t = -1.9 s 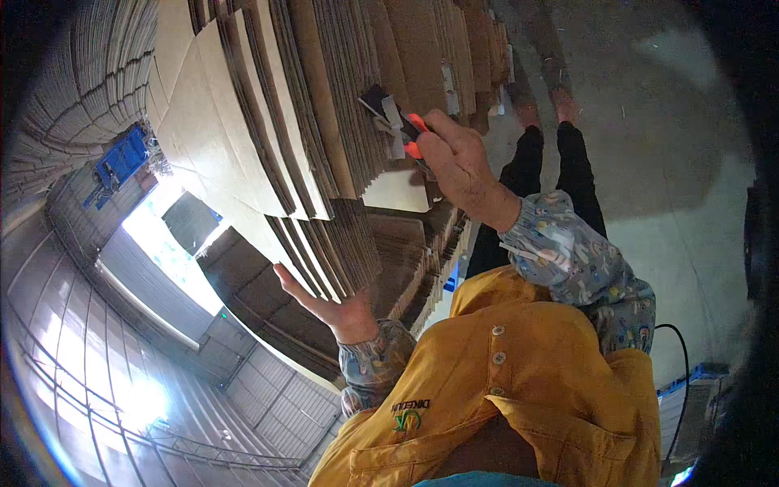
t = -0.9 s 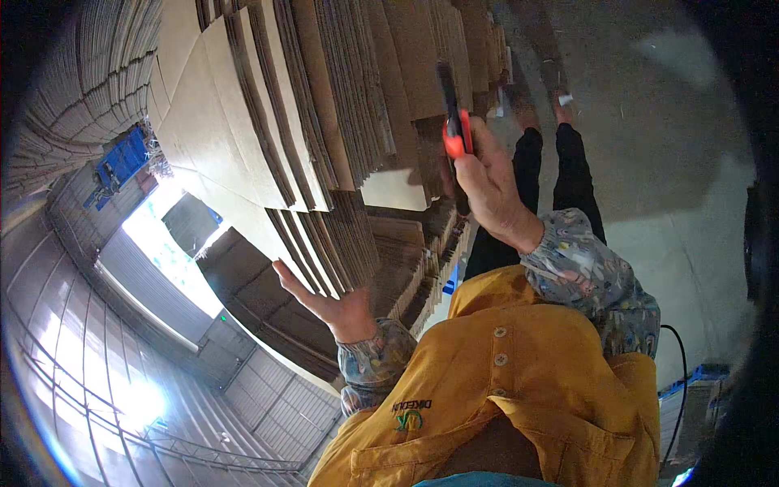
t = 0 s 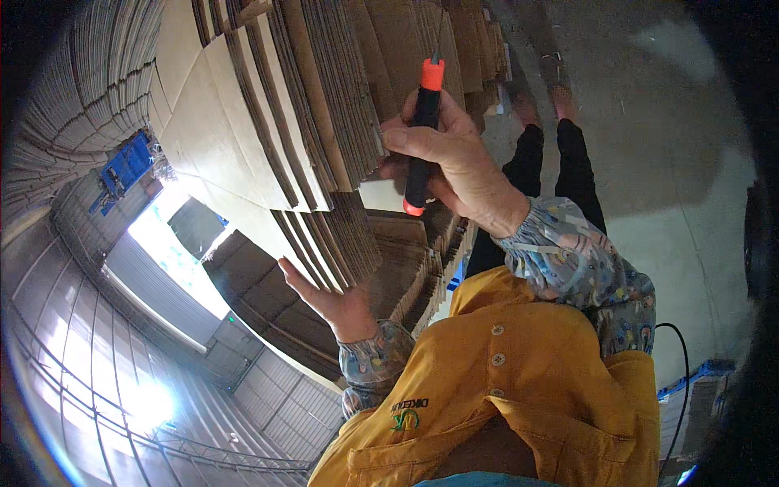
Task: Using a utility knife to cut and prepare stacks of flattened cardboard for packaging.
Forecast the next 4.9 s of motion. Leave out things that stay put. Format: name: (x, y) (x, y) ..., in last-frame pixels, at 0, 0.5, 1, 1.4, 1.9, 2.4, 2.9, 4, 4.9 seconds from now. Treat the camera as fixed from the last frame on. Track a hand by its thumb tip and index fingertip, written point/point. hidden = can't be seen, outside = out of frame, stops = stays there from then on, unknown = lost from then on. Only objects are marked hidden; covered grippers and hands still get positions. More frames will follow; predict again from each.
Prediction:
orange and black utility knife: (426, 116) (404, 269) (390, 287) (397, 285) (419, 143) (400, 131) (400, 136) (410, 155) (421, 224)
left hand: (282, 261)/(303, 228) (296, 250)/(319, 224) (296, 254)/(324, 229) (297, 266)/(324, 229) (285, 262)/(306, 228) (281, 263)/(301, 228) (280, 264)/(300, 230) (279, 262)/(300, 229) (306, 234)/(336, 207)
right hand: (399, 133)/(407, 115) (393, 280)/(396, 248) (391, 288)/(397, 260) (398, 286)/(396, 252) (426, 154)/(424, 158) (406, 124)/(405, 139) (405, 130)/(404, 147) (410, 154)/(414, 163) (405, 248)/(413, 197)

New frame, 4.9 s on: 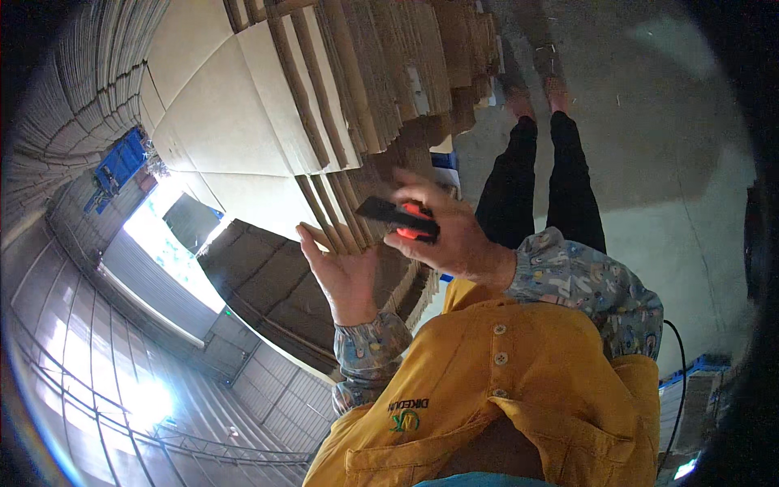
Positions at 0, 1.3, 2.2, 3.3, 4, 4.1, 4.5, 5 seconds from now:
orange and black utility knife: (410, 220) (412, 253) (398, 244) (431, 135) (382, 126) (382, 126) (387, 128) (378, 127)
left hand: (297, 231)/(326, 203) (293, 239)/(323, 212) (290, 238)/(326, 220) (275, 263)/(300, 227) (270, 273)/(295, 233) stops
right hand: (395, 245)/(402, 194) (391, 276)/(396, 242) (390, 254)/(397, 223) (439, 126)/(424, 135) (385, 108)/(372, 125) (384, 108)/(372, 126) (386, 111)/(377, 132) (379, 114)/(368, 133)

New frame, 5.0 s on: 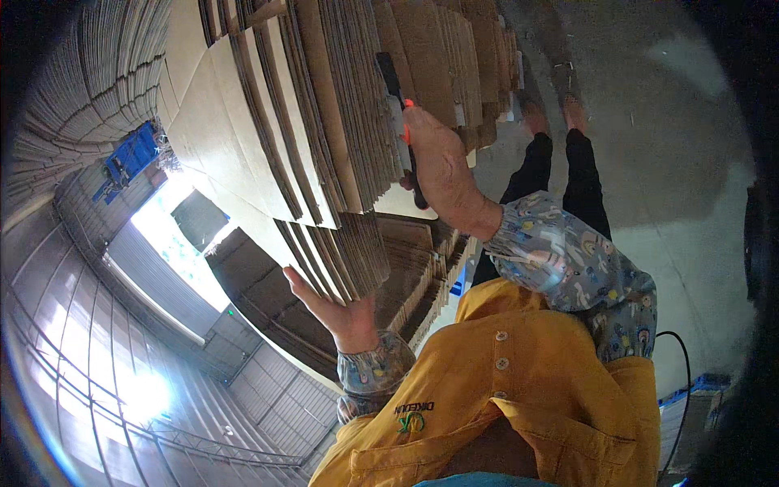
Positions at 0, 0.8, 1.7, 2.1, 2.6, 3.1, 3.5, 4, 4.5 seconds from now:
orange and black utility knife: (405, 131) (413, 150) (417, 174) (456, 229) (439, 209) (398, 268) (435, 238) (401, 132) (398, 132)
left hand: (287, 272)/(313, 234) (287, 272)/(313, 236) (286, 274)/(312, 237) (292, 267)/(319, 230) (312, 244)/(337, 217) (312, 247)/(349, 220) (302, 257)/(333, 225) (278, 282)/(304, 244) (281, 280)/(308, 243)
right hand: (408, 118)/(394, 136) (414, 134)/(399, 155) (414, 187)/(409, 176) (456, 224)/(448, 232) (437, 219)/(436, 203) (405, 271)/(425, 252) (438, 239)/(438, 235) (411, 120)/(399, 140) (407, 120)/(393, 137)

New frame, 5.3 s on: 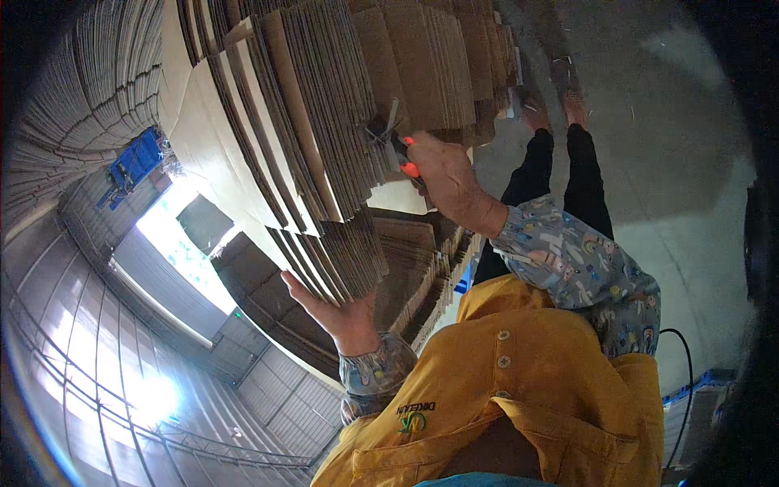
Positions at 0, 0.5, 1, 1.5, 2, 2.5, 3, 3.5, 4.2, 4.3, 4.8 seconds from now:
orange and black utility knife: (408, 161) (451, 202) (497, 165) (551, 168) (567, 180) (574, 179) (572, 179) (604, 161) (626, 106) (620, 97) (611, 37)
left hand: (283, 277)/(309, 240) (289, 273)/(314, 236) (320, 245)/(341, 213) (479, 200)/(481, 199) (500, 89)/(504, 93) (480, 76)/(485, 76) (480, 81)/(482, 80) (566, 100)/(561, 99) (501, 128)/(466, 93) (503, 135)/(475, 104) outside
right hand: (410, 149)/(414, 161) (447, 210)/(441, 210) (482, 173)/(486, 166) (542, 163)/(543, 166) (559, 172)/(558, 176) (567, 174)/(566, 179) (567, 173)/(566, 179) (600, 154)/(598, 159) (615, 97)/(612, 95) (610, 90)/(607, 85) (596, 26)/(601, 32)

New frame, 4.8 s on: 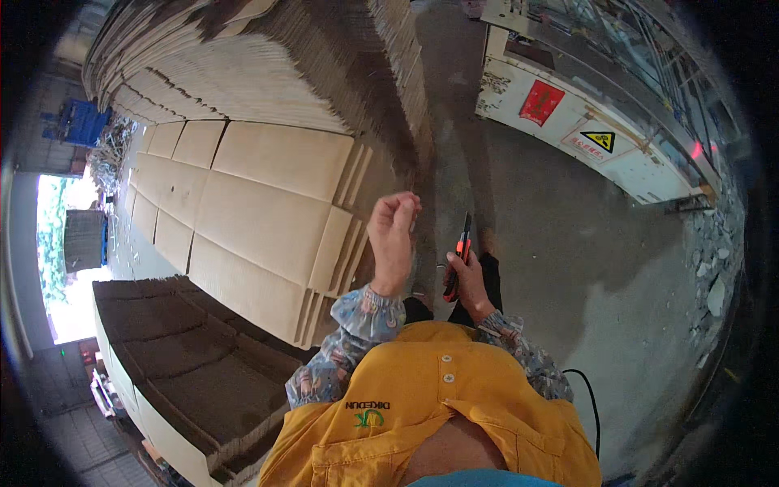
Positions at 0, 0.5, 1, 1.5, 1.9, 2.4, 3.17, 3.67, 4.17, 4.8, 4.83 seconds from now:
orange and black utility knife: (460, 257) (511, 194) (517, 168) (506, 156) (492, 145) (476, 178) (343, 386) (230, 444) (217, 460) (219, 474) (223, 474)
flattened cardboard box sheet: (148, 416) (148, 416) (148, 416) (148, 416) (148, 416) (148, 416) (148, 416) (148, 416) (148, 416) (177, 437) (176, 436)
left hand: (405, 199)/(410, 197) (340, 103)/(344, 103) (348, 109)/(355, 113) (377, 90)/(385, 91) (371, 99)/(375, 103) (427, 184)/(423, 185) (332, 445)/(329, 442) outside outside/(220, 482) (196, 475)/(198, 473) (197, 474)/(198, 473)
right hand: (454, 252)/(457, 254) (507, 192)/(505, 197) (509, 164)/(510, 170) (495, 147)/(498, 150) (482, 149)/(488, 154) (465, 177)/(471, 182) (337, 393)/(340, 384) (233, 450)/(234, 446) (223, 468)/(217, 460) (215, 475)/(214, 466) (220, 475)/(218, 466)

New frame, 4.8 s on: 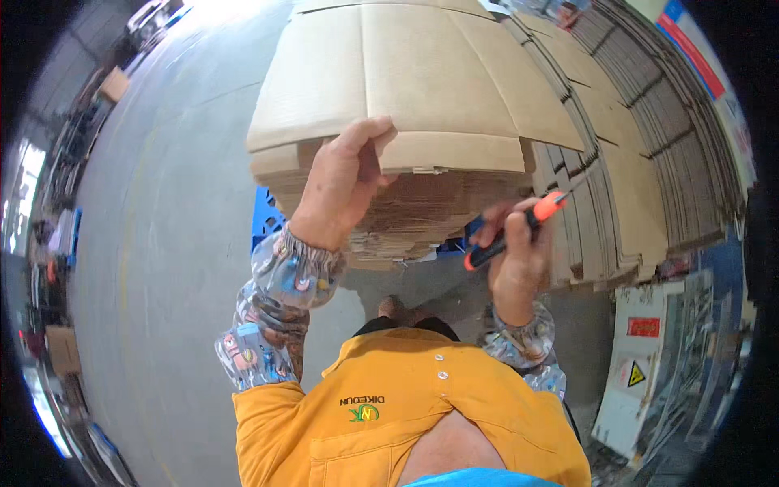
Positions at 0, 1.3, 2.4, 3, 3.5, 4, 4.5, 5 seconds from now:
orange and black utility knife: (526, 224) (479, 235) (464, 242) (440, 243) (443, 266) (508, 231) (518, 257) (519, 256)
flattened cardboard box sheet: (404, 75) (452, 95) (452, 101) (452, 97) (438, 95) (405, 88) (403, 113) (414, 99)
left hand: (378, 120)/(381, 125) (476, 181)/(477, 204) (484, 181)/(489, 203) (478, 181)/(476, 200) (460, 174)/(470, 177) (321, 135)/(335, 135) (344, 185)/(350, 146) (365, 119)/(377, 126)
right hand: (513, 215)/(516, 206) (501, 234)/(492, 206) (477, 243)/(472, 214) (442, 246)/(440, 227) (454, 262)/(440, 254) (488, 220)/(499, 210) (554, 234)/(532, 233) (564, 251)/(535, 236)

